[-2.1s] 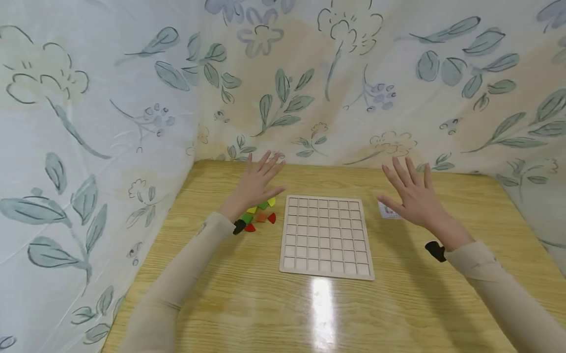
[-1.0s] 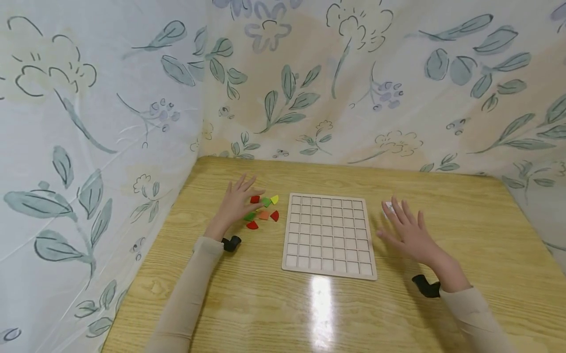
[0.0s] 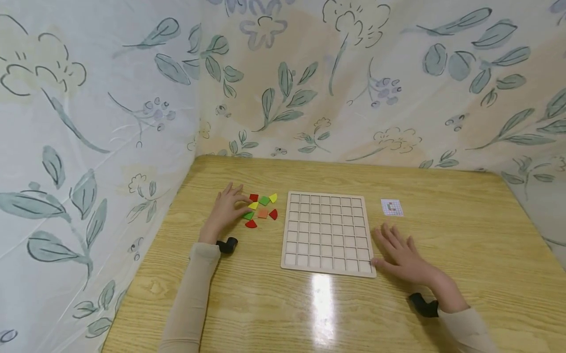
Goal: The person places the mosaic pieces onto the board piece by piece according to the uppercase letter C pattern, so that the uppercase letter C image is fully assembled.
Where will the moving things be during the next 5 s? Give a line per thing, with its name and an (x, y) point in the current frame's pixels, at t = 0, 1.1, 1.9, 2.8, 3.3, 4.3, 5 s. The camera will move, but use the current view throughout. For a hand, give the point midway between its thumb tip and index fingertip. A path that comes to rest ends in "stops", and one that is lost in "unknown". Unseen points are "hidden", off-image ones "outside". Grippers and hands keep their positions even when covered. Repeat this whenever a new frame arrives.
yellow quarter-circle tile: (254, 205) (254, 205) (256, 204) (269, 202) (278, 205) (306, 204) (315, 205)
left hand: (253, 208) (256, 206) (258, 207) (271, 205) (281, 208) (309, 208) (317, 209)

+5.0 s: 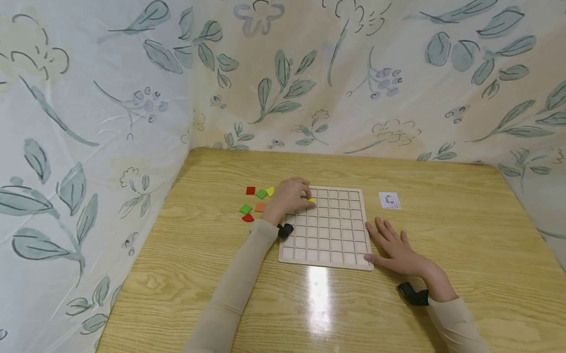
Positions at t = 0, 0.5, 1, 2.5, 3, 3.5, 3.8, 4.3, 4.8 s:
left hand: (314, 204) (317, 204) (317, 204) (285, 199) (265, 195) (250, 192) (249, 191) (249, 191) (257, 189)

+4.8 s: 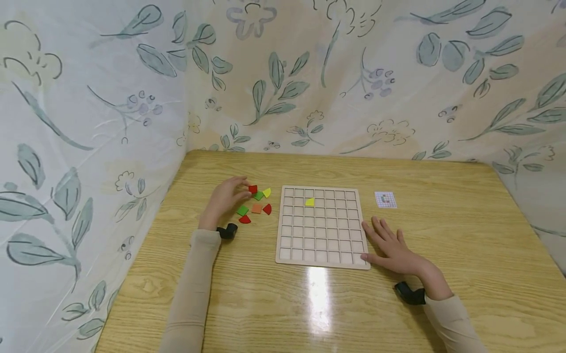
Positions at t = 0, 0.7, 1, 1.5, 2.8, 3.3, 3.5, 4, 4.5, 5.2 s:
red square tile: (253, 189) (273, 188) (283, 190) (300, 194) (318, 202) stops
left hand: (252, 190) (272, 190) (282, 191) (299, 194) (318, 202) (320, 202) (320, 202) (320, 202) (317, 200) (295, 195)

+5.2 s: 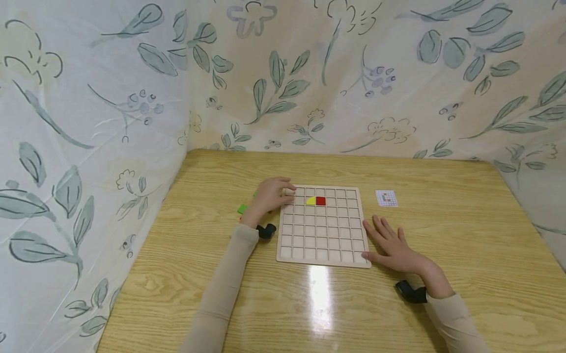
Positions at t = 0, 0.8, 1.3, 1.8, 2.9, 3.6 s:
yellow quarter-circle tile: (267, 191) (267, 191) (267, 191) (268, 191) (284, 192) (306, 192)
left hand: (296, 194) (272, 192) (271, 190) (271, 191) (284, 193) (308, 195)

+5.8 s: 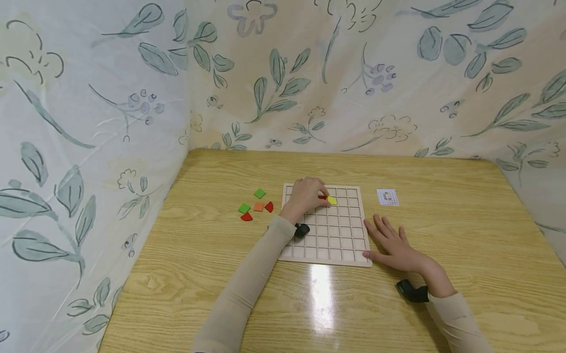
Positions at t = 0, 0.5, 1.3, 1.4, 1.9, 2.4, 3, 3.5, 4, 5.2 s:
green square tile: (260, 193) (260, 193) (260, 193) (260, 193) (260, 193) (260, 193) (260, 193) (260, 195) (267, 194) (302, 203)
left hand: (333, 201) (330, 199) (308, 194) (303, 193) (283, 193) (267, 192) (260, 192) (260, 195) (267, 194) (301, 205)

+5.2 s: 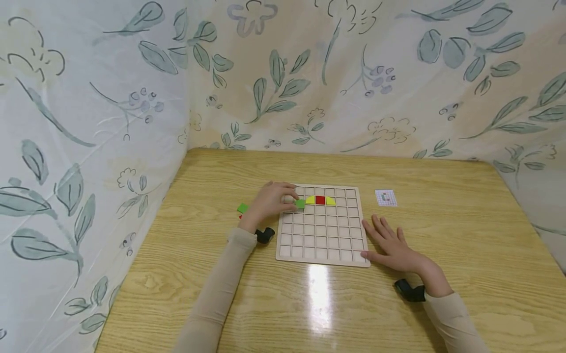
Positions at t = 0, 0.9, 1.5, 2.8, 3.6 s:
left hand: (300, 205) (309, 209) (309, 210) (301, 203) (265, 200)

